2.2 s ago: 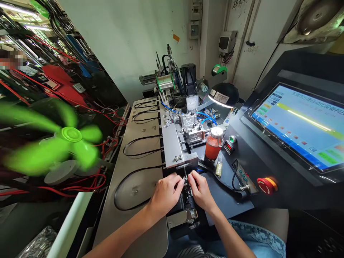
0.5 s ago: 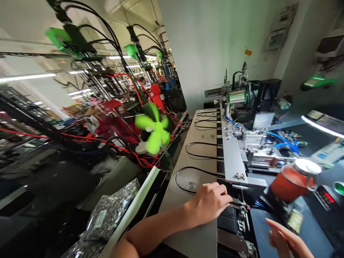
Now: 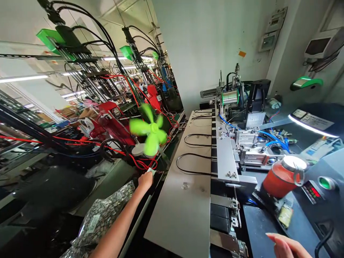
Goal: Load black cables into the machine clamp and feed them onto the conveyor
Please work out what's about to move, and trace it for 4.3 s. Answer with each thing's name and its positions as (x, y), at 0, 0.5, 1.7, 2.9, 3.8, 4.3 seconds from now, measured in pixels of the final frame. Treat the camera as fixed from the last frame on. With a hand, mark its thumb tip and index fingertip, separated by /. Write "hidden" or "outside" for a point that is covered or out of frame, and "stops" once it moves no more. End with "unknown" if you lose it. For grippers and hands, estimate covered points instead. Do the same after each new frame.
black cable: hidden hidden (171, 206) (167, 205) (166, 204) (163, 203)
left hand: (158, 176)/(155, 174) (171, 158)/(172, 161) (241, 228)/(241, 235) (230, 199)/(228, 208) (230, 208)/(235, 206) (224, 201)/(231, 202)

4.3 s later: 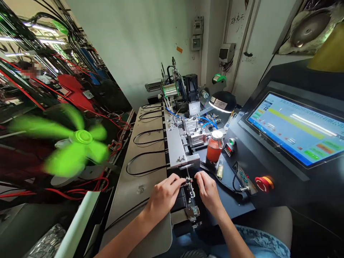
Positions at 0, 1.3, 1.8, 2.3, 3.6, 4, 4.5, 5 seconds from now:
black cable: (110, 226) hidden hidden (117, 181) (122, 196) (122, 196) stops

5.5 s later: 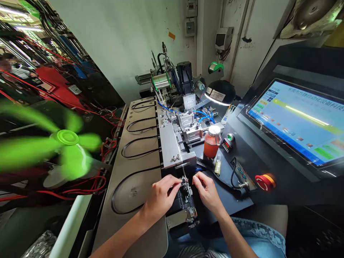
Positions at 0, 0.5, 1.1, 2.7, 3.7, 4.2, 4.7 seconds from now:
black cable: (112, 203) (112, 203) (112, 204) (107, 200) (115, 174) stops
left hand: (179, 184)/(183, 185) (180, 183)/(183, 185) (179, 183)/(183, 185) (174, 185)/(177, 186) (95, 185)/(94, 189) (90, 181)/(91, 183) (185, 186)/(185, 192)
right hand: (194, 177)/(195, 187) (193, 182)/(188, 184) (192, 183)/(187, 184) (196, 185)/(189, 184) unknown

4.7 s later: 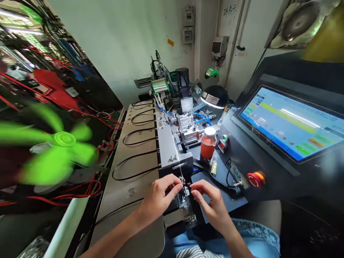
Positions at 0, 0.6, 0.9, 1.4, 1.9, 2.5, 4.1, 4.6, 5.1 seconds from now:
black cable: (102, 219) (103, 212) (100, 223) (100, 216) (101, 215) (101, 212) hidden hidden (104, 190)
left hand: (182, 185)/(182, 191) (182, 194)/(182, 200) (183, 187)/(183, 195) (176, 180)/(177, 187) (178, 179)/(178, 186) (176, 185)/(184, 181) unknown
right hand: (194, 191)/(191, 191) (186, 195)/(190, 203) (188, 188)/(187, 196) (194, 181)/(194, 190) (187, 175)/(189, 185) (185, 175)/(187, 184) (221, 178)/(205, 172) (214, 179)/(217, 195) (200, 186)/(198, 186)

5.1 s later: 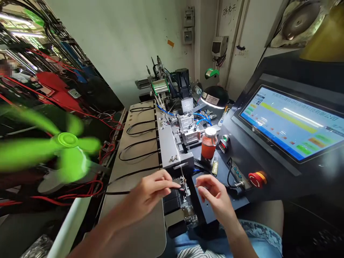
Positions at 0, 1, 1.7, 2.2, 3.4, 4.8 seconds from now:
black cable: (105, 191) (119, 200) (112, 201) (112, 200) (110, 198) (115, 172)
left hand: (170, 189)/(177, 186) (185, 189)/(187, 197) (177, 179)/(178, 190) (178, 179)/(179, 188) (172, 184)/(176, 186) (95, 203)/(90, 203)
right hand: (200, 186)/(198, 186) (191, 190)/(186, 194) (194, 185)/(192, 194) (185, 174)/(189, 184) (190, 184)/(183, 183) (206, 188)/(204, 179)

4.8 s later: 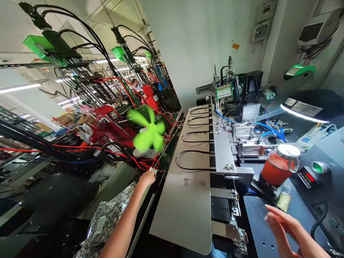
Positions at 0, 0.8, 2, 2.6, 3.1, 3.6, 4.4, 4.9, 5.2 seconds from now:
black cable: hidden hidden (170, 188) (171, 201) (167, 201) (167, 200) (167, 199) (167, 198) (168, 194)
left hand: (160, 175)/(157, 174) (174, 153)/(176, 151) (238, 211)/(237, 218) (242, 205)/(240, 213) (229, 190)/(229, 201) (229, 190)/(229, 200) (229, 190)/(229, 200) (229, 192)/(230, 193) (228, 195)/(235, 196)
right hand: (270, 221)/(267, 209) (259, 217)/(252, 212) (242, 215)/(246, 225) (246, 206)/(242, 210) (260, 203)/(255, 209) (255, 201)/(250, 207) (245, 195)/(238, 196) (239, 190)/(239, 202) (239, 190)/(240, 202)

